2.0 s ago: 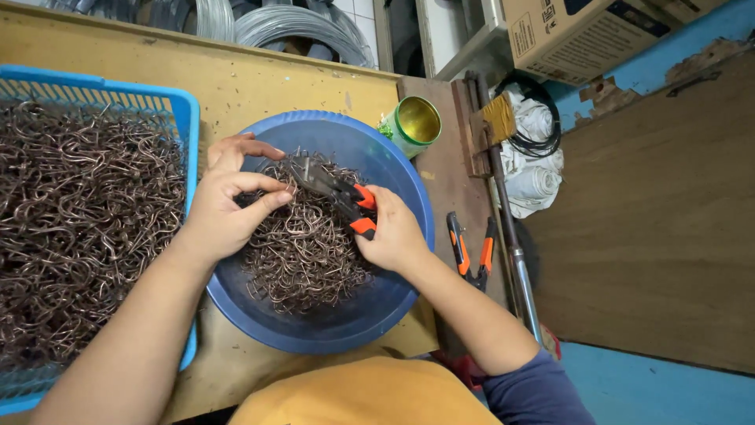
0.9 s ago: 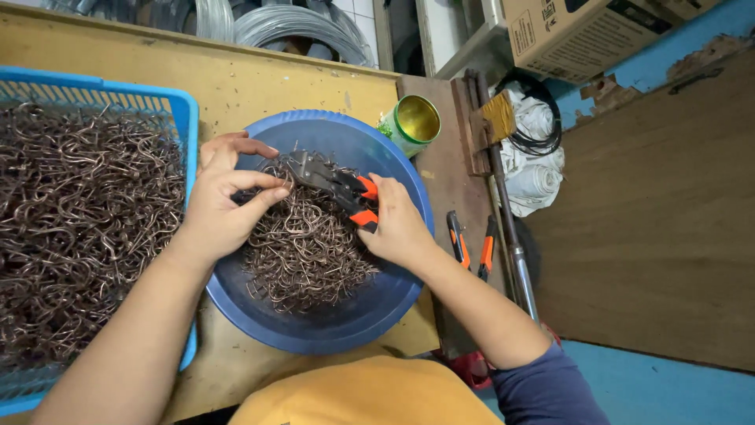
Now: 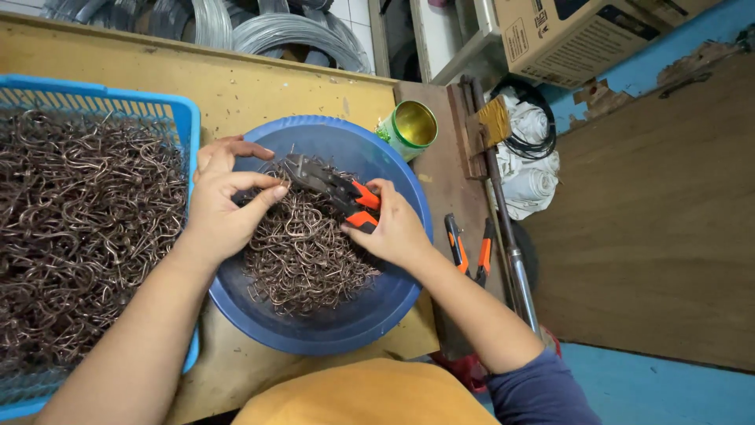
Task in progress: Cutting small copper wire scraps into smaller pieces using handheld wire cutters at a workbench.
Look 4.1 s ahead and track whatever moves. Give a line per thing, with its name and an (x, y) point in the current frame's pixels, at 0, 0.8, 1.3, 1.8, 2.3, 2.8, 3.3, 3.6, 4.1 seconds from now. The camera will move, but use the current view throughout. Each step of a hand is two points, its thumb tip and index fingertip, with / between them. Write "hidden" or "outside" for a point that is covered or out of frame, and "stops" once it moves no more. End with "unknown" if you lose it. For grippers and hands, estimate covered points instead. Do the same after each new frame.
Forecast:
orange and black wire cutters: (337, 194) (343, 199) (342, 203) (343, 207) (372, 187) (371, 180) (352, 194) (349, 195) (344, 195)
bent copper wire piece: (282, 176) (285, 178) (283, 177) (285, 181) (295, 191) hidden hidden hidden hidden
bent copper wire piece: hidden hidden hidden hidden hidden hidden hidden (150, 126) (266, 170)
left hand: (284, 188)/(285, 184) (286, 192)/(286, 187) (284, 190)/(284, 186) (287, 194)/(285, 194) (295, 202)/(291, 208) (178, 158)/(172, 121) (178, 167)/(169, 160) (160, 134)/(162, 135) (256, 174)/(268, 158)
right hand: (349, 229)/(367, 188) (359, 237)/(371, 206) (361, 243)/(373, 224) (370, 233)/(369, 211) (388, 220)/(391, 212) (377, 209)/(384, 209) (365, 215)/(368, 203) (352, 223)/(368, 202) (352, 224)/(360, 215)

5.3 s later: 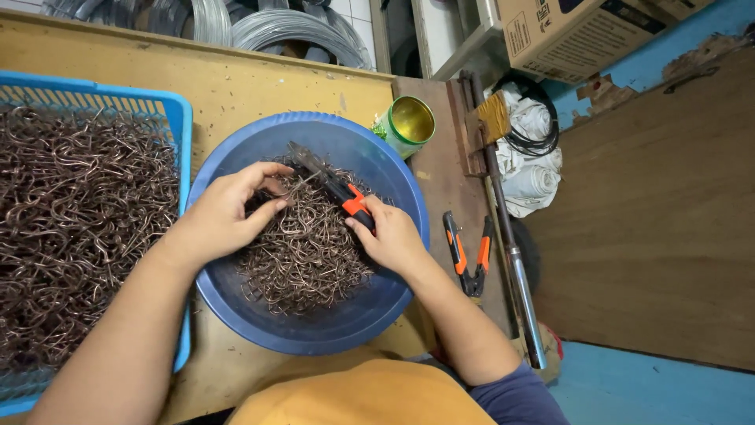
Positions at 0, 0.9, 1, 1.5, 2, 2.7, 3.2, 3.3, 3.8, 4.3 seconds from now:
orange and black wire cutters: (339, 191) (372, 178) (370, 178) (355, 192) (343, 199) (331, 204) stops
bent copper wire piece: (291, 192) (281, 196) (281, 193) (271, 174) (269, 169) stops
left hand: (280, 206)/(291, 171) (276, 206)/(275, 205) (279, 202)/(278, 200) (276, 193)/(266, 189) (277, 189)/(263, 188) (272, 187)/(262, 187) (269, 184)/(259, 185) stops
right hand: (349, 223)/(359, 213) (362, 209)/(370, 207) (361, 211)/(368, 207) (350, 228)/(364, 215) (346, 240)/(357, 224) (344, 246)/(352, 230) (348, 245)/(352, 227) (348, 248)/(352, 221) (356, 260)/(360, 195) (359, 245)/(360, 200)

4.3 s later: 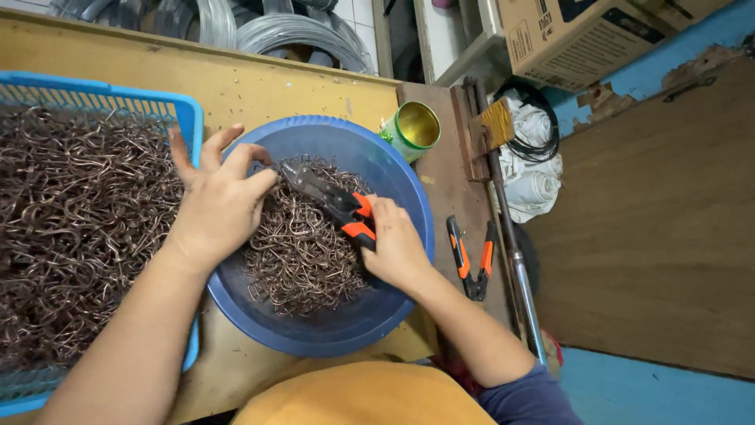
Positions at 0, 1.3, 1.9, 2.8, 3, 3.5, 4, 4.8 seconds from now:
orange and black wire cutters: (339, 205) (338, 202) (337, 199) (338, 197) (338, 197) (336, 205) (352, 202) (325, 185)
left hand: (279, 180)/(268, 186) (276, 178)/(263, 185) (276, 178)/(266, 185) (276, 184)/(264, 188) (276, 183)/(265, 189) (277, 191)/(266, 193) (277, 192)/(266, 190) (186, 167)/(167, 162)
right hand: (364, 246)/(365, 202) (359, 238)/(371, 194) (359, 229)/(366, 204) (367, 230)/(369, 202) (368, 230)/(370, 204) (360, 231)/(370, 211) (368, 231)/(376, 220) (351, 186)/(360, 213)

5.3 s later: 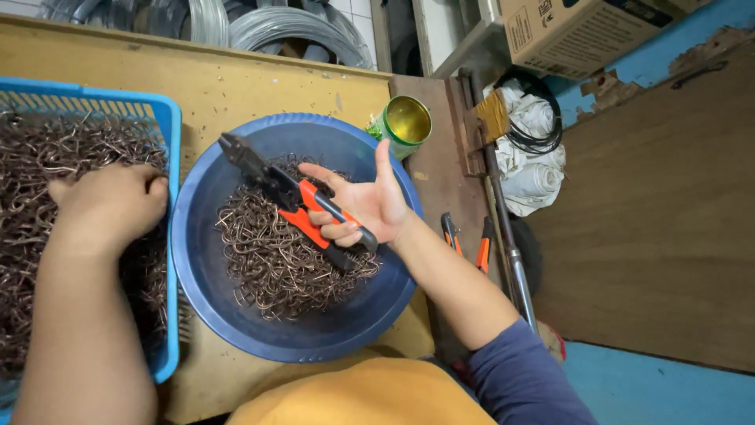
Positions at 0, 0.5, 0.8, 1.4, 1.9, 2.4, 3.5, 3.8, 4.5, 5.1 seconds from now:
orange and black wire cutters: (287, 195) (296, 190) (297, 187) (294, 193) (305, 194) (336, 194) (327, 222) (324, 224) (322, 226) (327, 221)
bent copper wire piece: hidden (150, 142) (185, 145) (223, 173) (225, 173) (243, 184) (254, 177) (255, 178) (255, 176) (258, 183)
left hand: (156, 183)/(159, 189) (134, 139)/(154, 151) (161, 141)/(187, 132) (211, 170)/(231, 171) (226, 172)/(227, 173) (243, 189)/(233, 188) (244, 185)/(236, 199) (246, 188)/(238, 202) (247, 186)/(236, 204) (253, 194)/(242, 208)
right hand: (386, 138)/(302, 169) (368, 144)/(308, 174) (353, 154)/(318, 190) (325, 176)/(313, 207) (320, 223)/(321, 214) (350, 241)/(342, 209) (363, 274)/(340, 238) stops

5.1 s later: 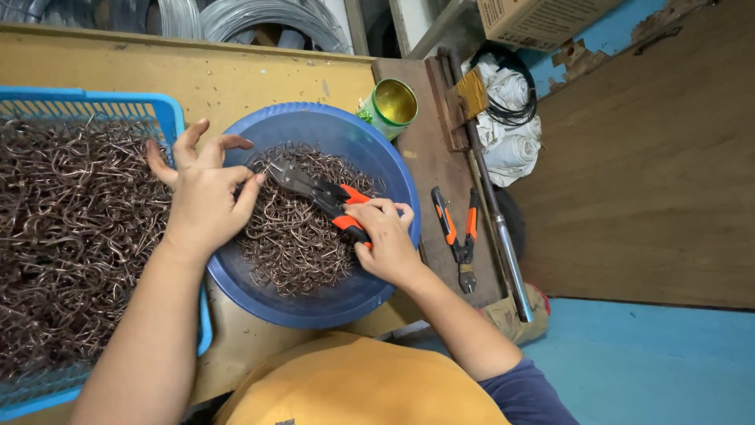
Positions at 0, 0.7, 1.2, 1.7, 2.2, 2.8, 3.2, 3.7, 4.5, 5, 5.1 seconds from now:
right hand: (368, 243)/(345, 215) (360, 244)/(349, 219) (356, 241)/(354, 194) (348, 234)/(352, 192) (339, 238)/(355, 192) (351, 224)/(356, 187) (346, 218)/(353, 184) (346, 224)/(355, 190) (350, 225)/(359, 192) (348, 228)/(356, 204) (349, 228)/(357, 206)

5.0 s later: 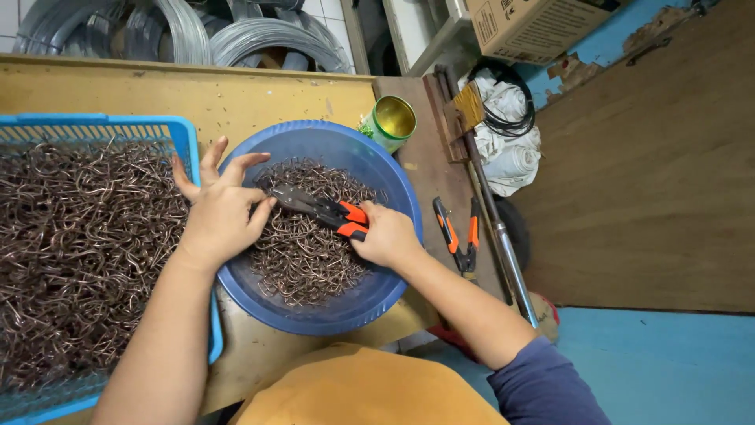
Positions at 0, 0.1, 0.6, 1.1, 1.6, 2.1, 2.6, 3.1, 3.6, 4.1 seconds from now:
orange and black wire cutters: (329, 214) (328, 213) (328, 216) (333, 205) (343, 196) (329, 205) (327, 207) (325, 209) (324, 209) (326, 216)
bent copper wire piece: hidden hidden hidden hidden hidden hidden (185, 203) (172, 158) (179, 171) (188, 170)
left hand: (273, 200)/(266, 210) (274, 202)/(267, 209) (274, 202)/(267, 209) (272, 202)/(264, 209) (259, 182)/(249, 184) (186, 217)/(190, 202) (185, 207)/(183, 205) (164, 169)/(171, 154) (173, 180)/(175, 149) (181, 178)/(183, 153)
right hand: (352, 239)/(359, 215) (353, 238)/(360, 217) (355, 242)/(366, 226) (357, 233)/(366, 215) (365, 224)/(373, 217) (361, 226)/(363, 219) (360, 230)/(365, 224) (354, 236)/(353, 217) (351, 221)/(363, 215) (355, 216)/(376, 215)

